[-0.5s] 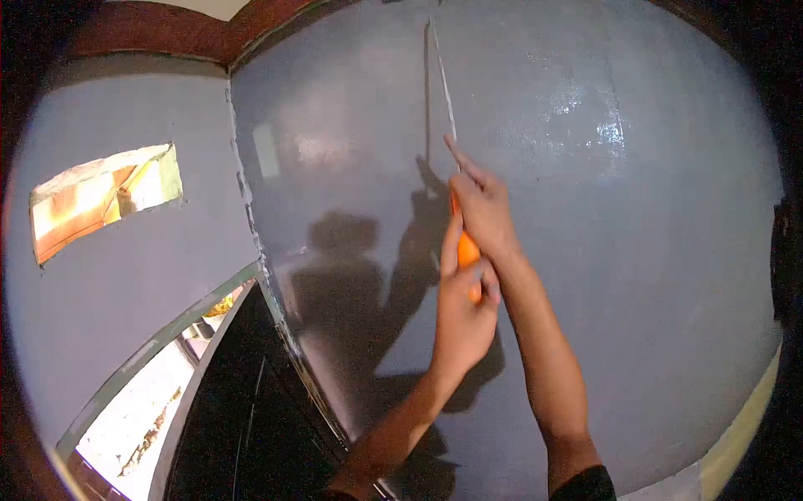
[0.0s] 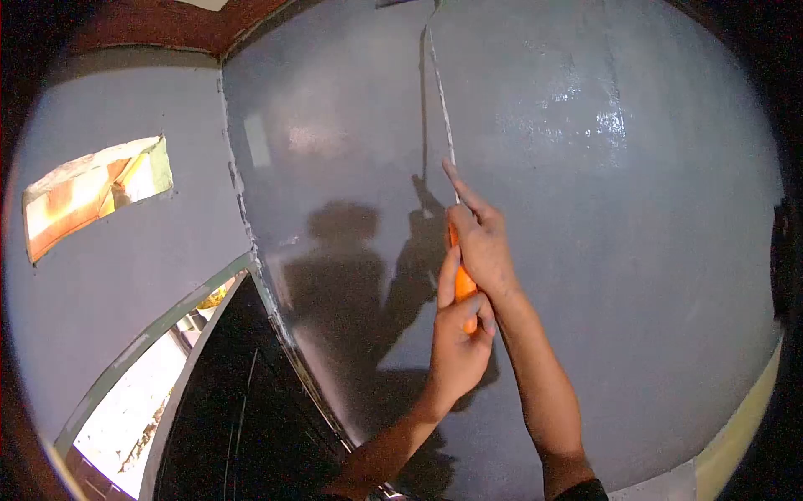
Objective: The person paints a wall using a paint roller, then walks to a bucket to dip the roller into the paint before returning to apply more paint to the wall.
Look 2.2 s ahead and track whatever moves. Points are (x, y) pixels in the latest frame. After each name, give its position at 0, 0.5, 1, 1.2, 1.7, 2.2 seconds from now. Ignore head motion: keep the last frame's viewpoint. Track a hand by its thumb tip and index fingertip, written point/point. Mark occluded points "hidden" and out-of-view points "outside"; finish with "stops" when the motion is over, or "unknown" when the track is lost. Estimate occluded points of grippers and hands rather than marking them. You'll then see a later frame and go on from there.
long paint roller with orange handle: (453, 160) (447, 187) (463, 216) (450, 165) (465, 190) (489, 221)
left hand: (483, 314)/(483, 322) (477, 333)/(476, 337) (496, 376)/(493, 380) (489, 330)/(488, 331) (499, 362)/(493, 367) (507, 374)/(501, 380)
right hand: (452, 210)/(446, 171) (446, 228)/(438, 189) (464, 271)/(457, 226) (450, 207)/(442, 164) (468, 249)/(463, 203) (483, 278)/(483, 235)

